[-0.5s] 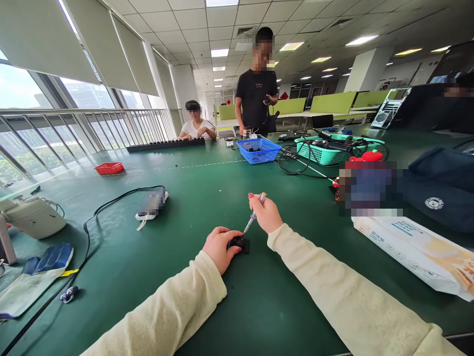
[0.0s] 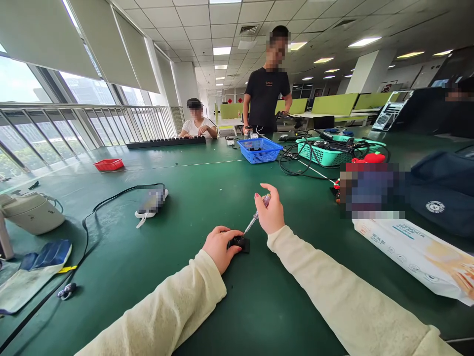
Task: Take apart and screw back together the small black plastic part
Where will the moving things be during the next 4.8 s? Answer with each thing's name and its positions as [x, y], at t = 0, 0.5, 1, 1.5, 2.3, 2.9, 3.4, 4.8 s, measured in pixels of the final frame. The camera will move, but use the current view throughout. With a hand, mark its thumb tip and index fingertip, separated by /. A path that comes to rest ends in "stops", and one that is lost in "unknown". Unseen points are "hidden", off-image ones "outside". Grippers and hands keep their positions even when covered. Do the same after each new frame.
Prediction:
slim clear-handled screwdriver: [255, 217] [246, 220] [253, 216] stops
right hand: [256, 194]/[260, 188] [241, 210]/[244, 214] [252, 194]/[259, 204] [252, 195]/[261, 205] [253, 197]/[261, 207] [256, 194]/[261, 205] [255, 195]/[261, 205] [253, 197]/[258, 210]

